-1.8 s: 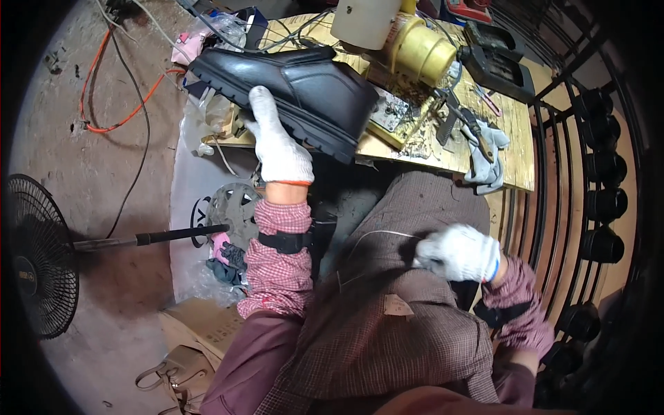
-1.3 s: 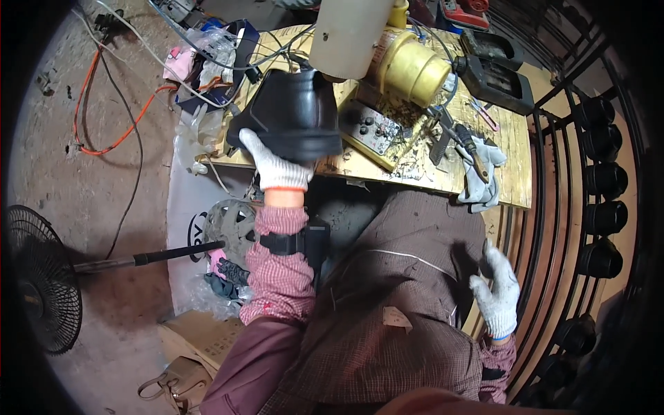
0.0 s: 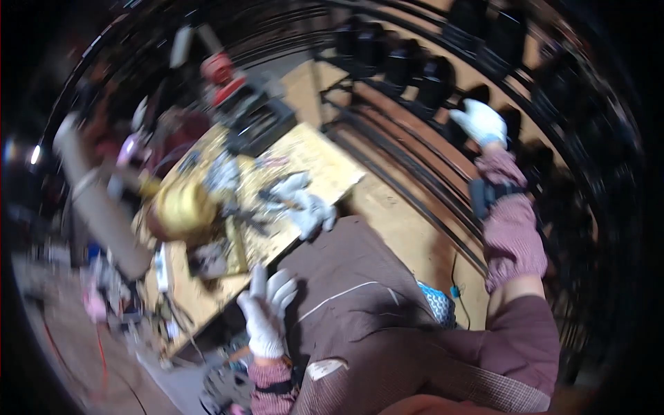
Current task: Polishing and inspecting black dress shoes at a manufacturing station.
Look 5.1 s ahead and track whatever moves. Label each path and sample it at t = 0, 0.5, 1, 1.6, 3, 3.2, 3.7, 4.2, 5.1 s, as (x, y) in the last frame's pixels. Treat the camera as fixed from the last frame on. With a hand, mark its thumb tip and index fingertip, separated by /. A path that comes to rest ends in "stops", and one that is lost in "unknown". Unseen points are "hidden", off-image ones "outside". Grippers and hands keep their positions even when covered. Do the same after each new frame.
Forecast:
black leather shoe: (464, 118) (500, 138) stops
black leather shoe: (434, 83) (284, 302) (192, 280) (170, 284) (213, 300) (208, 285) (223, 315) (434, 178) (472, 114)
black leather shoe: (403, 64) (403, 64) (403, 64) (403, 64) (403, 64) (403, 64) (403, 64) (403, 64) (382, 172)
left hand: (238, 292)/(262, 266) (258, 309)/(283, 274) (162, 316)/(173, 283) (144, 305)/(154, 283) (190, 314)/(195, 286) (191, 285)/(193, 262) (202, 323)/(216, 292) (269, 259)/(291, 229) (295, 292)/(298, 265)
right hand: (450, 112)/(464, 109) (361, 341)/(344, 304) (347, 292)/(336, 255) (342, 278)/(329, 247) (372, 275)/(353, 260) (370, 270)/(350, 254) (323, 311)/(285, 291) (440, 234)/(460, 201) (403, 162)/(411, 148)

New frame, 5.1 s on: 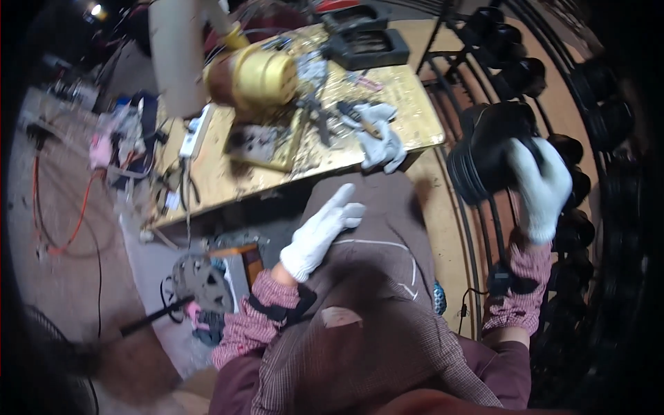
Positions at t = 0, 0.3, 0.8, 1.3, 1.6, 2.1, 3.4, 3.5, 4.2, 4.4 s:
black leather shoe: (490, 148) (303, 213) (228, 153) (220, 158) (243, 210) (307, 226) (294, 235) (286, 236) (186, 138) (189, 127)
small wooden-handled brush: (356, 116) (356, 116) (356, 116) (356, 116) (354, 116) (368, 131) (343, 244) (344, 237) (365, 122) (365, 122)
left hand: (338, 215)/(347, 190) (249, 214)/(322, 191) (180, 167)/(207, 141) (209, 154)/(236, 135) (241, 196)/(275, 180) (264, 218)/(305, 199) (279, 227)/(316, 216) (276, 227)/(311, 214) (167, 133)/(157, 160) (161, 121)/(155, 148)
right hand: (508, 151)/(516, 146) (379, 301)/(361, 269) (386, 237)/(385, 198) (380, 204)/(374, 169) (367, 127)/(364, 100) (383, 162)/(378, 135) (377, 232)/(339, 216) (382, 224)/(345, 208) (400, 166)/(394, 131) (393, 180)/(382, 146)

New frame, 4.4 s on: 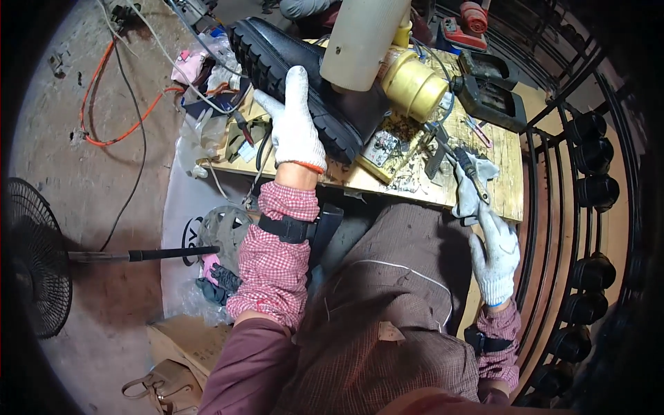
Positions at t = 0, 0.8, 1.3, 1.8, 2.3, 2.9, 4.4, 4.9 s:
black leather shoe: (311, 91) (302, 137) (323, 142) (287, 152) (517, 240) (596, 232) stops
black leather shoe: (596, 191) (596, 191) (596, 191) (596, 191) (596, 191) (591, 190) (331, 131) (307, 95)
left hand: (294, 71)/(260, 93) (251, 144)/(280, 125) (295, 135)/(328, 118) (322, 147)/(308, 122) (457, 207)/(465, 195) (398, 193)/(404, 190) (280, 119)/(306, 116) (280, 74)/(254, 83)
right hand: (474, 237)/(483, 205) (456, 286)/(456, 268) (470, 285)/(475, 261) (458, 266)/(467, 232) (492, 317)/(510, 295) (600, 186)/(614, 180) (457, 279)/(474, 249) (453, 265)/(467, 235)

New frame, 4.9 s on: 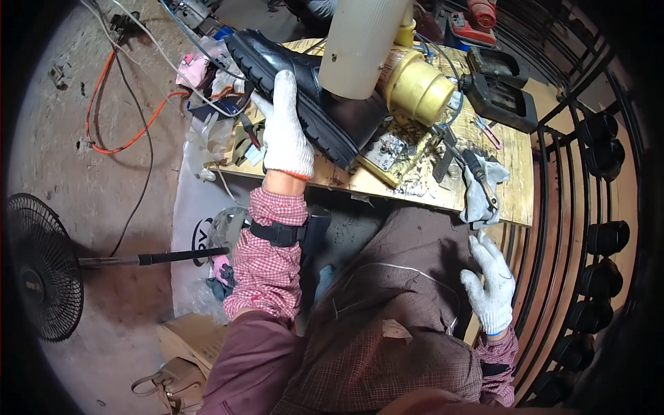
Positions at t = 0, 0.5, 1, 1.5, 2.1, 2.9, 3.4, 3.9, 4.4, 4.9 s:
black leather shoe: (311, 99) (312, 126) (344, 193) (331, 149) (335, 222) (363, 256) (353, 255) (329, 226) (453, 236) (610, 200)
small wooden-handled brush: (478, 174) (478, 174) (478, 174) (478, 174) (478, 174) (413, 243) (409, 249) (491, 148) (471, 164) (471, 164)
left hand: (281, 79)/(257, 87) (275, 104)/(268, 110) (289, 189)/(336, 173) (321, 132)/(349, 124) (340, 211)/(376, 212) (383, 244)/(408, 262) (376, 245)/(406, 263) (341, 203)/(386, 212) (400, 210)/(439, 203) (433, 245)/(433, 231)
right hand: (459, 272)/(473, 241) (443, 257)/(443, 219) (464, 278)/(475, 243) (478, 288)/(489, 260) (439, 296)/(450, 255) (438, 271)/(443, 243) (409, 291)/(412, 262) (492, 183)/(498, 162) (456, 324)/(461, 310) (607, 194)/(613, 201)

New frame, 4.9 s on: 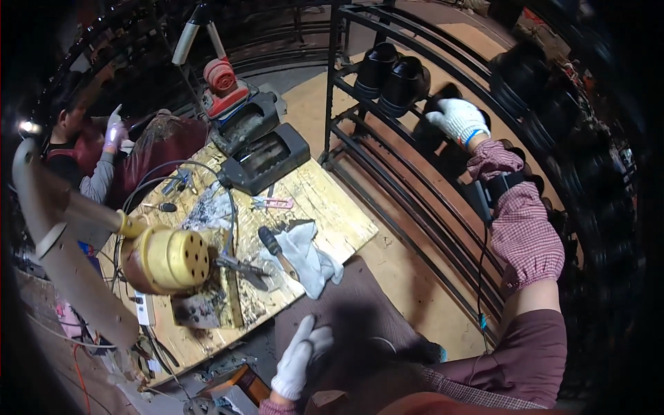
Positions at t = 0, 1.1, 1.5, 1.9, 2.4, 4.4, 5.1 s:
black leather shoe: (403, 85) (249, 334) (186, 306) (192, 314) (233, 344) (258, 363) (132, 323)
small wooden-handled brush: (276, 250) (276, 250) (276, 250) (276, 250) (287, 217) (291, 249) (286, 255)
left hand: (304, 342)/(305, 319) (204, 377)/(224, 336) (144, 344)/(156, 308) (169, 324)/(187, 299) (200, 360)/(234, 336) (216, 382)/(240, 352) (122, 333)/(116, 340)
right hand: (428, 117)/(441, 112) (359, 401)/(331, 376) (355, 351)/(345, 320) (310, 280)/(293, 238) (327, 229)/(313, 210) (321, 259)/(309, 242) (370, 281)/(360, 255)

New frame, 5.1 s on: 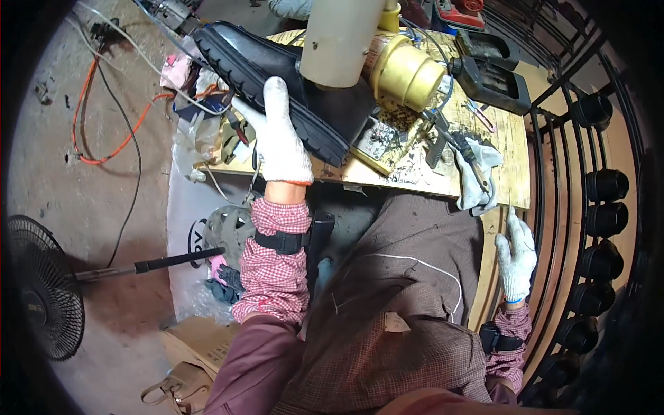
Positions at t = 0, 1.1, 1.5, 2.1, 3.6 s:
black leather shoe: (290, 91) (400, 213) (587, 175) (600, 143) (600, 143)
black leather shoe: (591, 111) (591, 111) (591, 111) (584, 112) (325, 125)
left hand: (277, 87)/(238, 99) (346, 197)/(382, 183) (462, 226)/(468, 195) (408, 195)/(419, 216) (265, 123)/(305, 107)
right hand: (500, 236)/(512, 211) (445, 316)/(457, 263) (563, 219)/(585, 209) (591, 94)/(605, 92) (467, 278)/(479, 248)

